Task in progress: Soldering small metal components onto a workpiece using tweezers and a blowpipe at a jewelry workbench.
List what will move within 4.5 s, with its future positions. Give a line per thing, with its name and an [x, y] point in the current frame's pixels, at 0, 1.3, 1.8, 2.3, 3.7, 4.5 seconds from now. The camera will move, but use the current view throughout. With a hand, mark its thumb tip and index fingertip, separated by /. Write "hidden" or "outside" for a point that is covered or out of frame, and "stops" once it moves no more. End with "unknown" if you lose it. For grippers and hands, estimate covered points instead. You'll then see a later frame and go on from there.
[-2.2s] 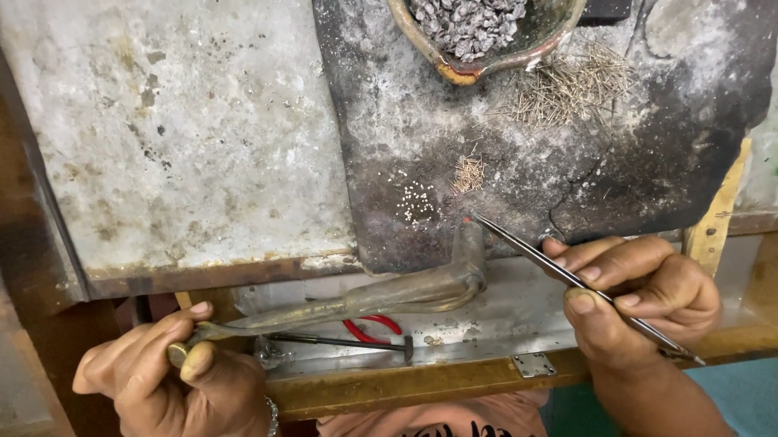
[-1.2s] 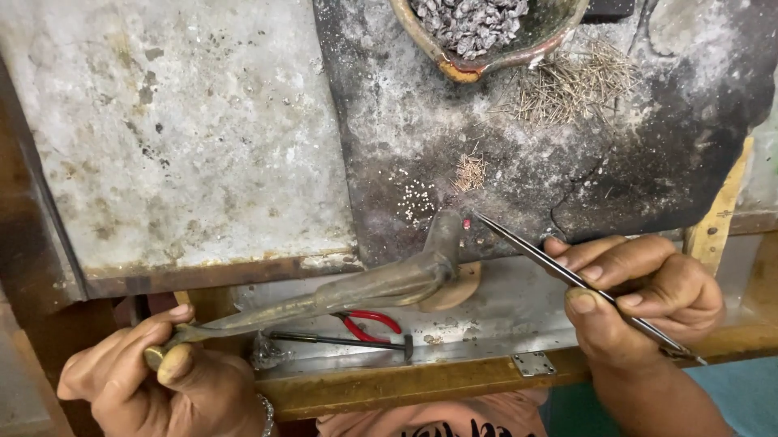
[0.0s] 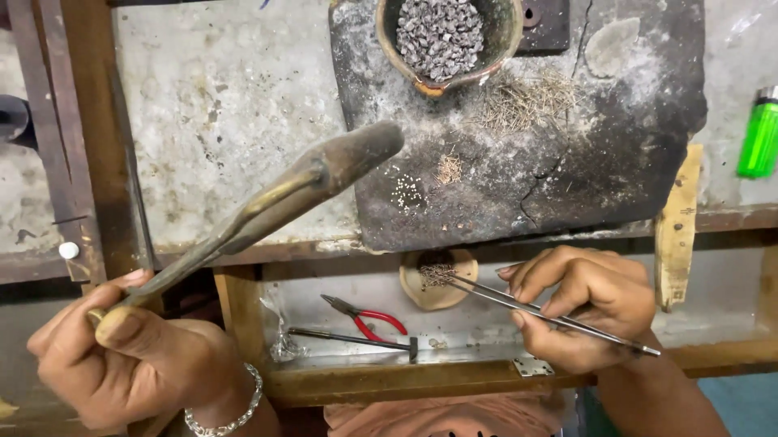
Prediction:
brass blowpipe torch: [261, 216] [284, 263] [283, 259] [284, 258] [334, 251] [344, 258]
long steel tweezers: [551, 318] [600, 225] [579, 220] [608, 267] [567, 297] [563, 253]
left hand: [103, 320]/[111, 306] [143, 322]/[144, 299] [147, 315]/[148, 296] [149, 314]/[157, 293] [208, 283]/[207, 280] [202, 278]/[205, 274]
right hand: [511, 311]/[554, 317] [581, 224]/[632, 233] [561, 217]/[608, 234] [583, 257]/[634, 279] [555, 311]/[593, 322] [560, 260]/[600, 272]

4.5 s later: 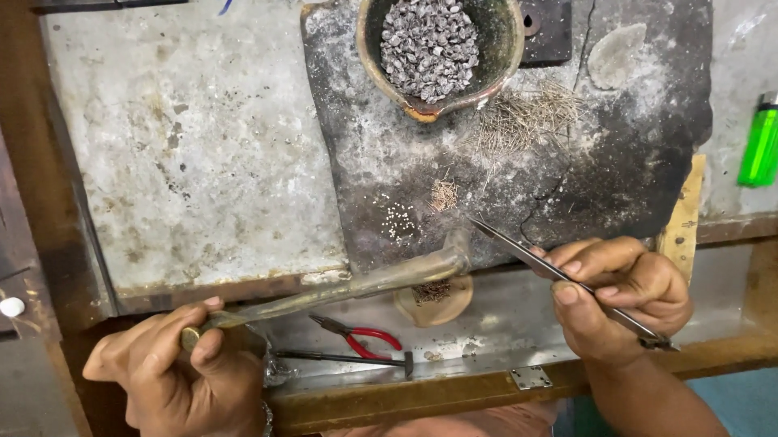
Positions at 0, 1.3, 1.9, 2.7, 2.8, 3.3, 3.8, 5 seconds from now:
brass blowpipe torch: [340, 291] [343, 299] [343, 299] [343, 299] [344, 299] [345, 298] [345, 298] [322, 296]
left hand: [186, 326]/[190, 318] [196, 346]/[192, 326] [179, 334]/[199, 325] [180, 328]/[216, 321] [187, 334]/[196, 322] [191, 334]/[198, 321] [184, 330]/[203, 320] [182, 340]/[179, 322]

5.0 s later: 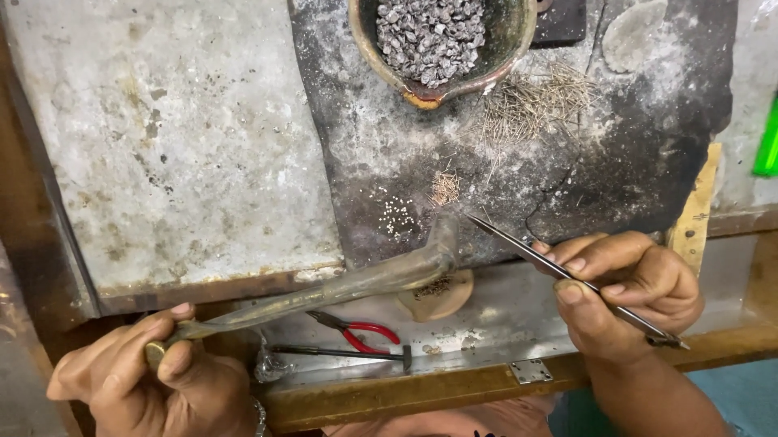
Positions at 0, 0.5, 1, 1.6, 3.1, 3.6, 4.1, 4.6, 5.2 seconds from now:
brass blowpipe torch: [316, 296] [303, 285] [294, 281] [292, 279] [302, 284] [320, 298] [331, 307] stops
long steel tweezers: [576, 282] [578, 277] [568, 378] [615, 330] [641, 287] [596, 279] [589, 286] stops
left hand: [164, 348]/[162, 327] [146, 340]/[153, 323] [149, 361]/[142, 339] [137, 361]/[135, 341] [154, 352]/[147, 336] [167, 353]/[169, 332] [172, 355]/[174, 327] [176, 358]/[167, 336] [183, 351]/[174, 330]
right hand: [570, 290]/[608, 298] [572, 283]/[619, 296] [521, 371]/[578, 389] [583, 330]/[636, 339] [614, 277]/[662, 286] [584, 284]/[626, 292] [579, 291]/[618, 302] stops

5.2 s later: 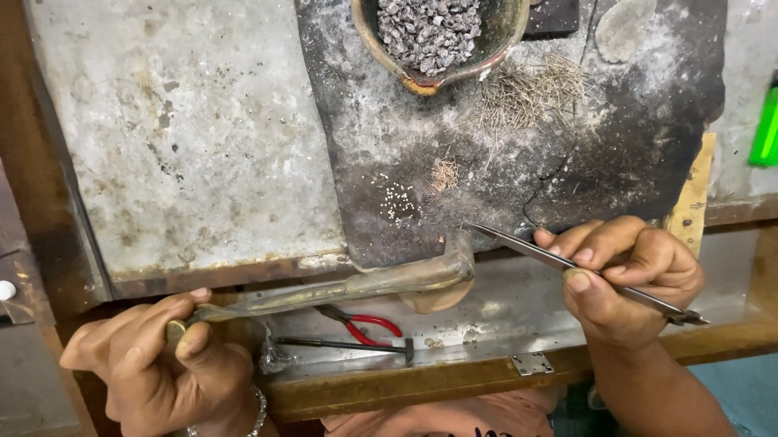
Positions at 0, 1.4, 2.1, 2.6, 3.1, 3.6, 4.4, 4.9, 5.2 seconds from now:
brass blowpipe torch: [337, 291] [338, 295] [338, 296] [340, 296] [340, 294] [312, 284] [292, 272] [272, 287] [278, 277]
long steel tweezers: [585, 273] [591, 272] [591, 271] [592, 271] [593, 271] [591, 271] [585, 306] [633, 254] [614, 255]
left hand: [193, 325]/[184, 308] [188, 334]/[183, 317] [189, 332]/[180, 315] [191, 332]/[182, 314] [189, 332]/[182, 313] [170, 326]/[171, 309] [148, 328]/[149, 315] [132, 364]/[143, 345] [144, 349]/[153, 331]
right hand: [577, 275]/[614, 287] [581, 276]/[624, 286] [581, 278]/[621, 285] [578, 276]/[623, 284] [583, 275]/[625, 284] [580, 276]/[623, 283] [550, 315]/[592, 308] [615, 259]/[664, 257] [594, 255]/[645, 261]

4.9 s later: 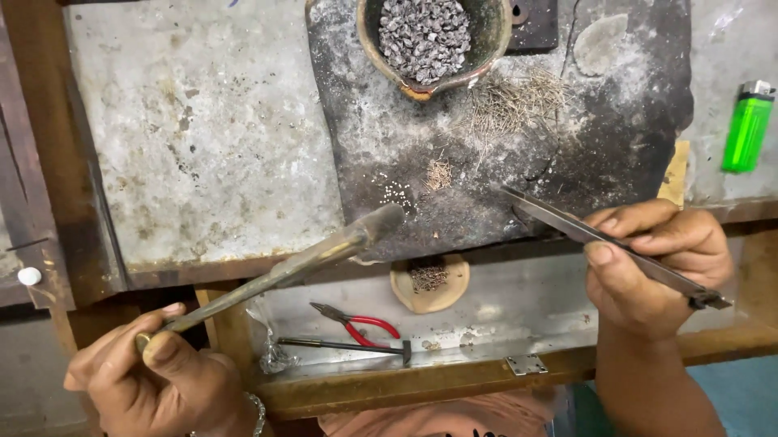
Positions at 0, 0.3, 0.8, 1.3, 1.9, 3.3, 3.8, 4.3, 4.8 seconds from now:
brass blowpipe torch: [280, 274] [285, 266] [286, 268] [289, 268] [291, 269] [326, 278] [327, 289] stops
long steel tweezers: [614, 246] [596, 247] [560, 264] [546, 266] [546, 266] [571, 259] [565, 265] stops
left hand: [152, 335]/[160, 324] [163, 324]/[168, 313] [164, 320]/[167, 310] [172, 322]/[180, 312] [173, 320]/[175, 312] [198, 308]/[196, 299] [190, 319]/[189, 308] stops
right hand: [598, 251]/[642, 249] [578, 247]/[624, 252] [543, 272]/[582, 292] [523, 273]/[561, 301] [527, 281]/[554, 304] [566, 264]/[607, 261] [560, 267]/[598, 268] [556, 272]/[597, 271] [554, 270]/[596, 272]

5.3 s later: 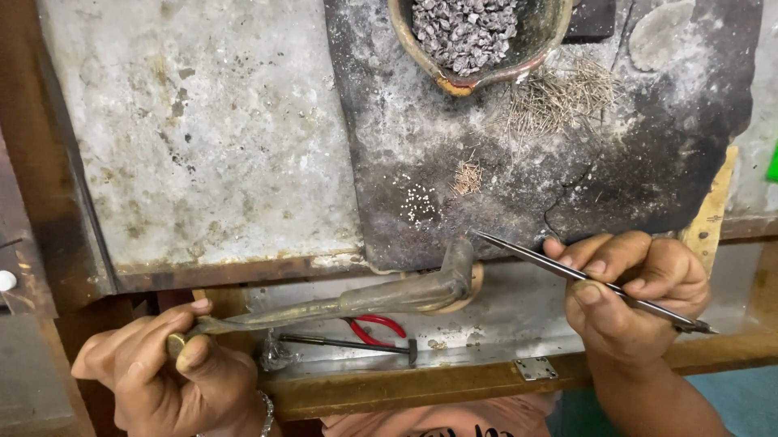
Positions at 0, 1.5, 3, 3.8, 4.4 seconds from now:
brass blowpipe torch: [338, 306] [318, 302] [290, 285] [304, 280] [333, 289]
long steel tweezers: [593, 282] [591, 282] [626, 302] [603, 274] [609, 285]
left hand: [188, 338]/[186, 318] [177, 339]/[179, 321] [150, 361]/[154, 338] [163, 349]/[160, 331] [186, 338]/[189, 326]
right hand: [587, 287]/[633, 295] [583, 288]/[629, 294] [599, 300]/[650, 308] [585, 275]/[635, 289] [589, 296]/[636, 299]

